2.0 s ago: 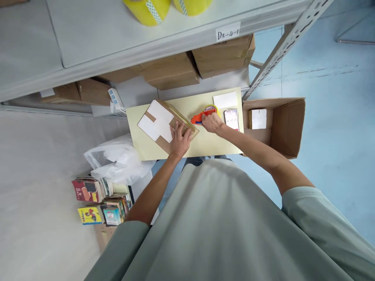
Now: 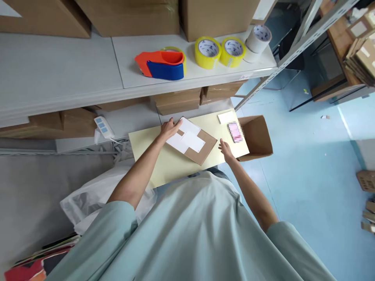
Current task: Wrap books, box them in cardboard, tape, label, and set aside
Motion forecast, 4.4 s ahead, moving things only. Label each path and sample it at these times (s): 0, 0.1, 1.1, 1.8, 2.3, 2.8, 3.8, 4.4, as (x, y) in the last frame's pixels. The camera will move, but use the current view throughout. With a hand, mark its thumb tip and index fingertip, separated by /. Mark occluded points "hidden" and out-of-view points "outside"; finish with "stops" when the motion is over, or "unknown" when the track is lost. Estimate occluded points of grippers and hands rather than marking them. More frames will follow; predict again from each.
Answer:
oblong taped cardboard parcel: (191, 141) (193, 142) (193, 146) (195, 148) (197, 134) (195, 136) stops
left hand: (182, 121)/(175, 118) (184, 119)/(177, 119) (179, 150)/(177, 151) (177, 149)/(178, 156) (183, 154)/(180, 153) (174, 151)/(169, 146) (217, 125)/(218, 121) (220, 117)/(219, 119)
right hand: (221, 137)/(219, 140) (221, 142)/(214, 145) (216, 138)/(216, 141) (215, 143)/(220, 151) (219, 145)/(217, 142) (231, 138)/(227, 136) (230, 117)/(228, 118) (230, 117)/(228, 118)

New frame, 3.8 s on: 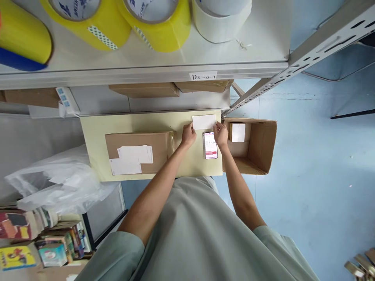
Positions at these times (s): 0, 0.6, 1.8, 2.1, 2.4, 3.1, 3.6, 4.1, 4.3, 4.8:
white shipping label: (203, 122) (204, 122) (237, 136) (235, 142) (191, 155) (103, 203) (15, 236) outside outside outside
left hand: (192, 131)/(197, 125) (197, 123)/(195, 125) (208, 130)/(214, 118) (227, 143)/(223, 139) (190, 159)/(190, 165) (81, 202)/(107, 200) (27, 213)/(52, 198) outside/(13, 218) outside outside
right hand: (213, 124)/(213, 123) (213, 125)/(214, 123) (245, 137)/(240, 141) (235, 149)/(233, 150) (190, 168)/(190, 163) (131, 190)/(138, 183) (54, 223)/(71, 212) (18, 230)/(38, 227) (4, 236)/(26, 230) outside/(20, 224)

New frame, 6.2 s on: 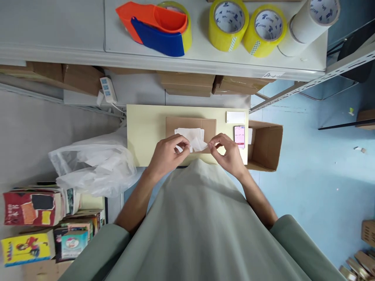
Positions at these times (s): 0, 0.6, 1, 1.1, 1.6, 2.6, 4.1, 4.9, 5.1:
white shipping label: (200, 144) (186, 144) (162, 140) (162, 140) (183, 139) (192, 137) stops
right hand: (209, 145)/(209, 149) (196, 141)/(200, 145) (176, 142)/(182, 146) (176, 142)/(181, 146) (179, 155)/(179, 154) (204, 137)/(205, 143) (197, 147)/(202, 131) (188, 149)/(192, 133) (194, 141)/(199, 126)

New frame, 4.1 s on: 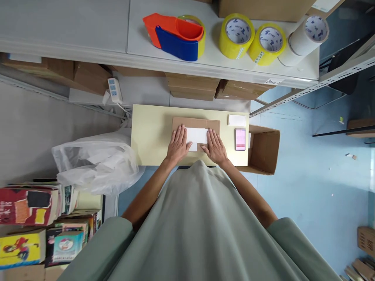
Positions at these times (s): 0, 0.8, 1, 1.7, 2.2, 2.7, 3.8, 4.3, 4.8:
oblong taped cardboard parcel: (196, 135) (196, 135) (196, 135) (196, 134) (193, 151) (206, 163) (282, 167) (253, 148) (235, 136)
white shipping label: (196, 136) (194, 137) (194, 137) (197, 125) hidden hidden hidden hidden hidden
left hand: (192, 143)/(186, 128) (196, 150)/(192, 134) (196, 150)/(190, 133) (175, 147)/(174, 140) (171, 146)/(172, 146) (185, 158)/(182, 156) (269, 163)/(265, 157) (254, 144)/(251, 139) (239, 137)/(236, 133)
right hand: (201, 146)/(206, 132) (192, 147)/(196, 132) (198, 140)/(204, 127) (215, 148)/(215, 147) (214, 152)/(217, 156) (233, 167)/(228, 168) (294, 176)/(288, 179) (254, 160)/(254, 160) (231, 146)/(231, 145)

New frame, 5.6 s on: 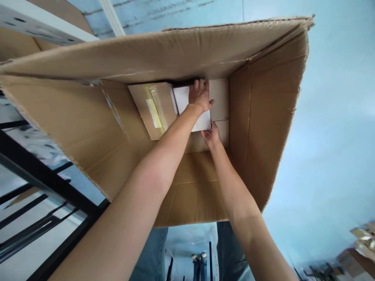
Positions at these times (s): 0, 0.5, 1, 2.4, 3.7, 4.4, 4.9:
small square parcel with white label: (193, 108) (191, 103) (168, 133) hidden hidden hidden hidden
left hand: (217, 100)/(209, 81) (187, 99)/(182, 85) (166, 226)/(180, 218) unknown
right hand: (212, 123)/(207, 123) (186, 125)/(184, 127) unknown

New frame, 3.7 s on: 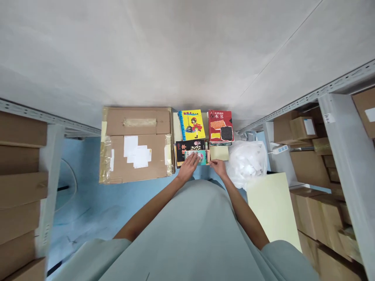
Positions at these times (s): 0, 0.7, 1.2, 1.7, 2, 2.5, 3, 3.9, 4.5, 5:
small teal book: (197, 158) (192, 143) (196, 152) (194, 149) stops
red paperback book: (221, 126) (221, 126) (221, 126) (220, 126) (222, 130) (267, 173) (295, 223) (308, 242) (313, 255) (311, 241)
left hand: (193, 166)/(202, 156) (188, 152)/(192, 143) (197, 159)/(201, 155) (215, 138)/(214, 134) (221, 137)/(219, 136) (257, 172)/(253, 168) (298, 223)/(287, 214) (309, 260)/(307, 249) (329, 261)/(311, 247) (306, 258)/(307, 250)
right hand: (208, 161)/(208, 162) (204, 156)/(204, 161) (220, 145)/(218, 147) unknown

